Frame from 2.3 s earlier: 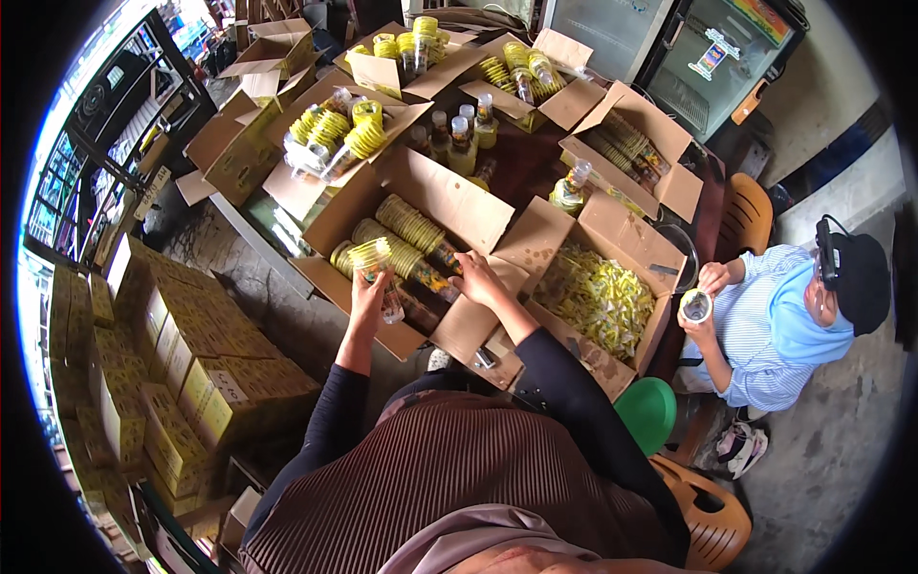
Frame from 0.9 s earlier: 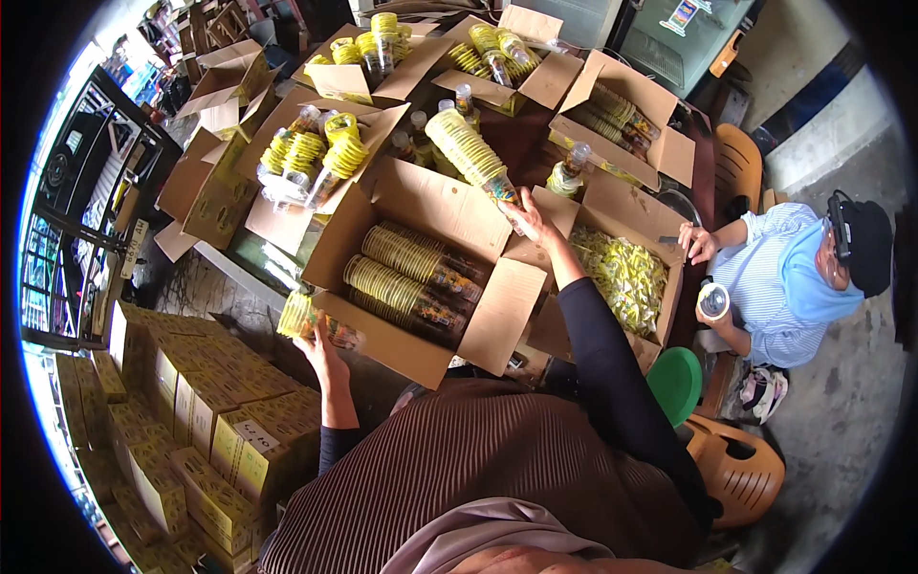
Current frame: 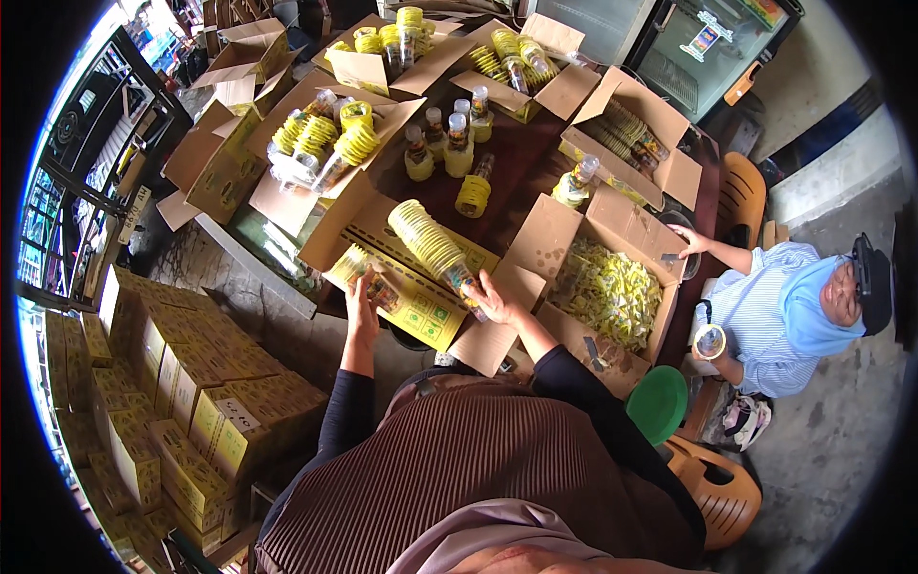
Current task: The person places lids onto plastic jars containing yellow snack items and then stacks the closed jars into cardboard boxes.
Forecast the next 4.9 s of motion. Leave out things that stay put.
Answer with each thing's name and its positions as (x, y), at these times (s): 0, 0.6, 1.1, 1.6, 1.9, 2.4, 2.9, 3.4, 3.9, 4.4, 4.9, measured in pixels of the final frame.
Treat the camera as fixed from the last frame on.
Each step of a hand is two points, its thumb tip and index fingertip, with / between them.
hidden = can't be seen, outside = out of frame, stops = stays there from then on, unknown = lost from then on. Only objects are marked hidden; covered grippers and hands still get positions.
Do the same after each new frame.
long stack of yellow-rimmed plastic cups: (435, 250) (533, 266) (457, 234) (456, 236) (454, 235) (454, 234) (471, 209) (501, 239) (510, 259) (556, 268) (566, 274)
short stack of yellow-rimmed plastic cups: (361, 276) (398, 263) (380, 249) (339, 244) (381, 272) (375, 262) (404, 258) (403, 260) (351, 296) (385, 236) (434, 181)
yellow printed cardboard box: (406, 280) (415, 276) (401, 270) (400, 270) (410, 273) (412, 271) (395, 263) (410, 274) (406, 290) (406, 289) (411, 273)
left hand: (364, 272)/(366, 263) (399, 276)/(390, 240) (385, 264)/(370, 243) (350, 258)/(338, 242) (385, 288)/(362, 256) (378, 280)/(356, 247) (408, 276)/(401, 258) (408, 278)/(395, 252) (360, 303)/(350, 286) (394, 235)/(395, 231) (442, 177)/(441, 175)
right hand: (463, 284)/(479, 267) (540, 315)/(540, 304) (467, 283)/(471, 273) (459, 284)/(466, 277) (458, 283)/(465, 277) (455, 278)/(465, 266) (476, 257)/(482, 244) (524, 288)/(505, 287) (513, 320)/(520, 302) (524, 330)/(534, 301) (526, 339)/(537, 308)

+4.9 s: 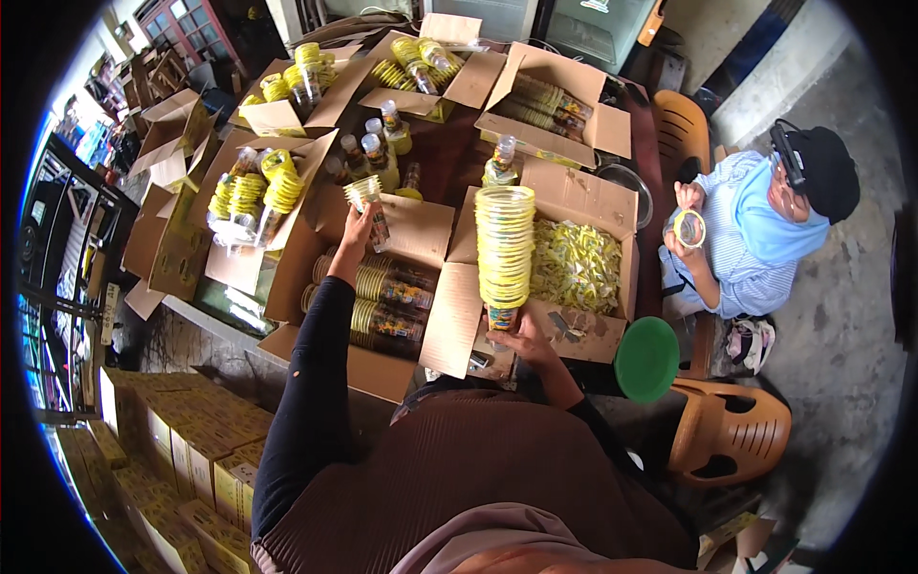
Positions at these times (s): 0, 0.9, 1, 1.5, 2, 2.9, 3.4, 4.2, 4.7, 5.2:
long stack of yellow-rimmed plastic cups: (505, 258) (385, 249) (381, 244) (368, 255) stops
short stack of yellow-rimmed plastic cups: (367, 204) (268, 202) (264, 224) (302, 305) (484, 310) (568, 352) (523, 341) (433, 282) stops
single clear cup with yellow rim: hidden hidden hidden hidden hidden hidden hidden hidden (535, 293) (555, 329)
left hand: (373, 198)/(373, 196) (286, 206)/(277, 200) (279, 225)/(272, 219) (320, 304)/(307, 291) (499, 335)/(479, 295) (559, 373)/(562, 330) (521, 356)/(514, 320) (439, 306)/(417, 276) (528, 319)/(510, 262) (556, 337)/(556, 309)
right hand: (489, 331)/(493, 298) (431, 296)/(432, 260) (426, 285)/(427, 254) (403, 275)/(408, 239) (545, 294)/(545, 283) (593, 336)/(595, 331) (549, 311)/(546, 314) (527, 249)/(525, 241) (551, 303)/(557, 294) (563, 355)/(564, 340)

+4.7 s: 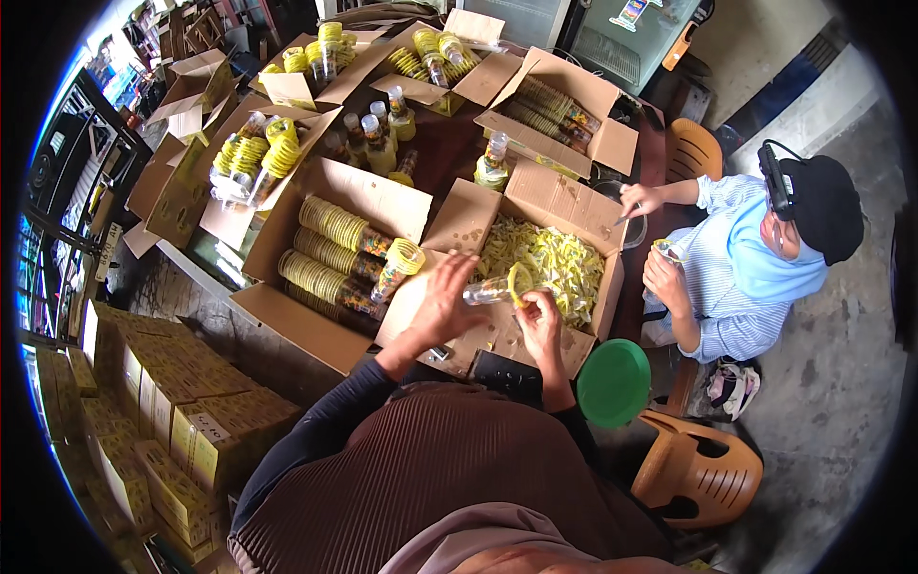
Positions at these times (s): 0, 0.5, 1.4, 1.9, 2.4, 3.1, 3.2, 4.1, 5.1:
single clear cup with yellow rim: (498, 290) (512, 330) (522, 366) (515, 366) (511, 366) (475, 340) (470, 330) (490, 334) (492, 304)
left hand: (486, 315)/(475, 254) (514, 338)/(517, 310) (509, 378)/(522, 347) (511, 371)/(521, 358) (505, 381)/(513, 349) (480, 349)/(467, 322) (479, 343)/(467, 310) (514, 359)/(490, 300) (510, 330)/(502, 276)
right hand: (516, 304)/(523, 295) (515, 358)/(519, 342) (536, 351)/(544, 347) (533, 348)/(530, 355) (536, 332)/(533, 330) (556, 286)/(555, 299) (547, 274)/(554, 284) (575, 298)/(558, 298) (588, 285)/(587, 284)

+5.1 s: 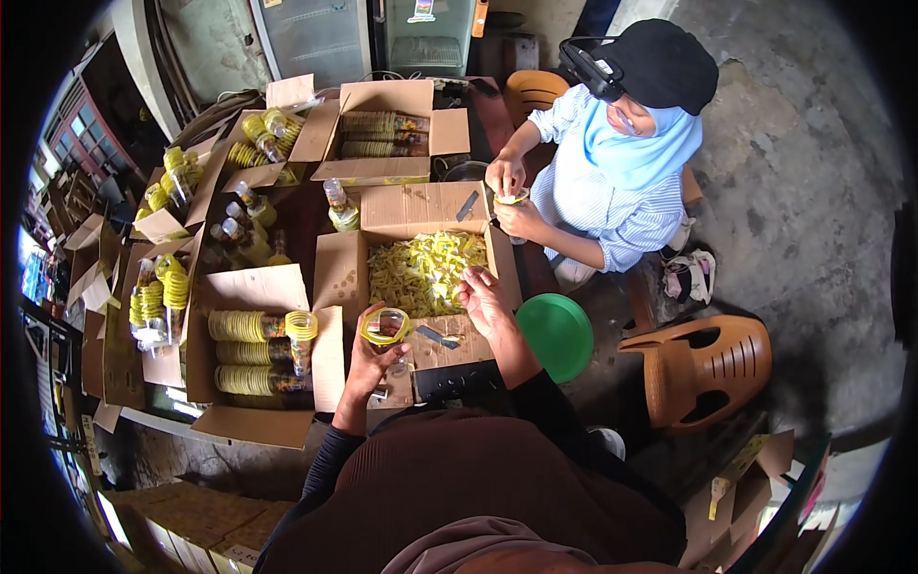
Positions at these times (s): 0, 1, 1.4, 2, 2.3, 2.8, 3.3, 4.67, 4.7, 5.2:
single clear cup with yellow rim: (384, 329) (394, 321) (364, 296) (342, 343) (337, 357) (333, 369) (354, 339) (389, 317) (389, 316) (392, 308)
small flat metal blade: (430, 334) (430, 334) (430, 334) (430, 334) (430, 334) (430, 334) (433, 334) (400, 297) (399, 296) (403, 290)
left hand: (410, 344)/(383, 301) (413, 342)/(398, 297) (388, 308)/(354, 267) (365, 345)/(329, 317) (359, 360)/(321, 330) (355, 375)/(317, 340) (374, 353)/(343, 308) (395, 335)/(382, 284) (395, 334)/(383, 284) (392, 322)/(385, 284)
right hand: (465, 268)/(465, 267) (430, 316)/(431, 324) (444, 328)/(446, 319) (464, 302)/(457, 289) (417, 398)/(408, 396) (400, 384)/(395, 380) (445, 338)/(441, 311) (421, 291)/(416, 285) (420, 292)/(416, 285) (424, 283)/(418, 279)

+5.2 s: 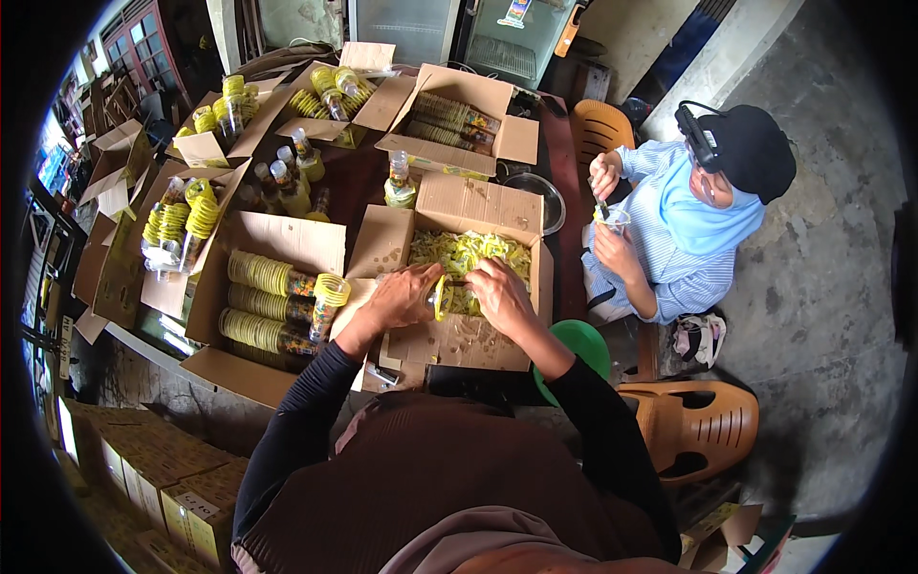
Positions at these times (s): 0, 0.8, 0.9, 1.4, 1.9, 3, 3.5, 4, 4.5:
single clear cup with yellow rim: (433, 297) (426, 270) (425, 270) (426, 273) (429, 277) (430, 285) (429, 288) (433, 277) (437, 288)
left hand: (429, 311)/(433, 272) (425, 288)/(415, 238) (425, 289)/(413, 238) (426, 293)/(412, 241) (441, 295)/(433, 266) (441, 303)/(434, 263) (441, 304)/(429, 267) (452, 291)/(420, 260) (458, 302)/(431, 283)
right hand: (475, 281)/(470, 276) (469, 268)/(468, 263) (463, 276)/(461, 271) (463, 289)/(460, 280) (463, 279)/(463, 273) (469, 280)/(471, 275) (469, 291)/(472, 284) (473, 304)/(479, 301) (471, 305)/(476, 298)

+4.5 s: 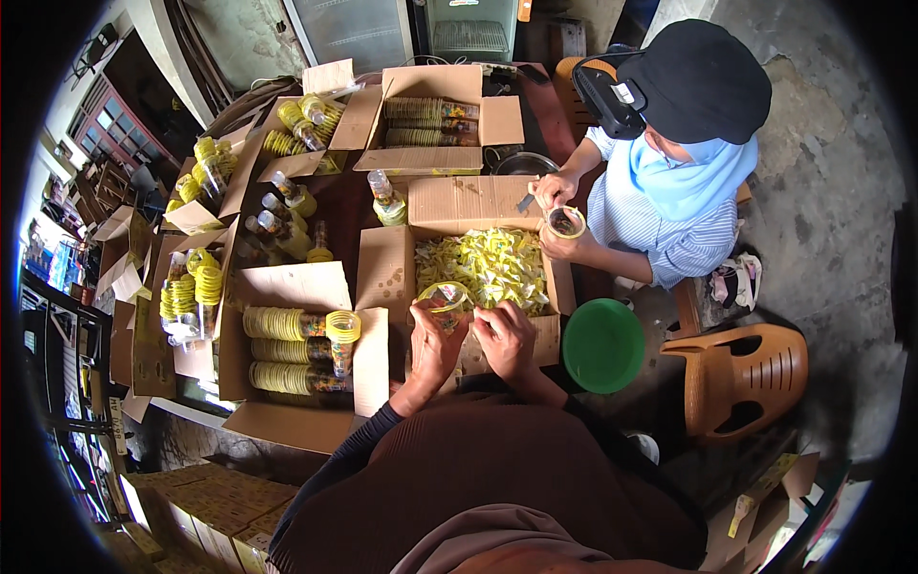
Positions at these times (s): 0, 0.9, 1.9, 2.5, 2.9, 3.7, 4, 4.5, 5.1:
left hand: (466, 314)/(433, 301) (453, 313)/(416, 300) (449, 317)/(431, 280) (448, 330)/(434, 284) (444, 331)/(438, 301) (452, 330)/(434, 292) (457, 334)/(433, 291) (447, 329)/(431, 287) (433, 314)/(441, 301)

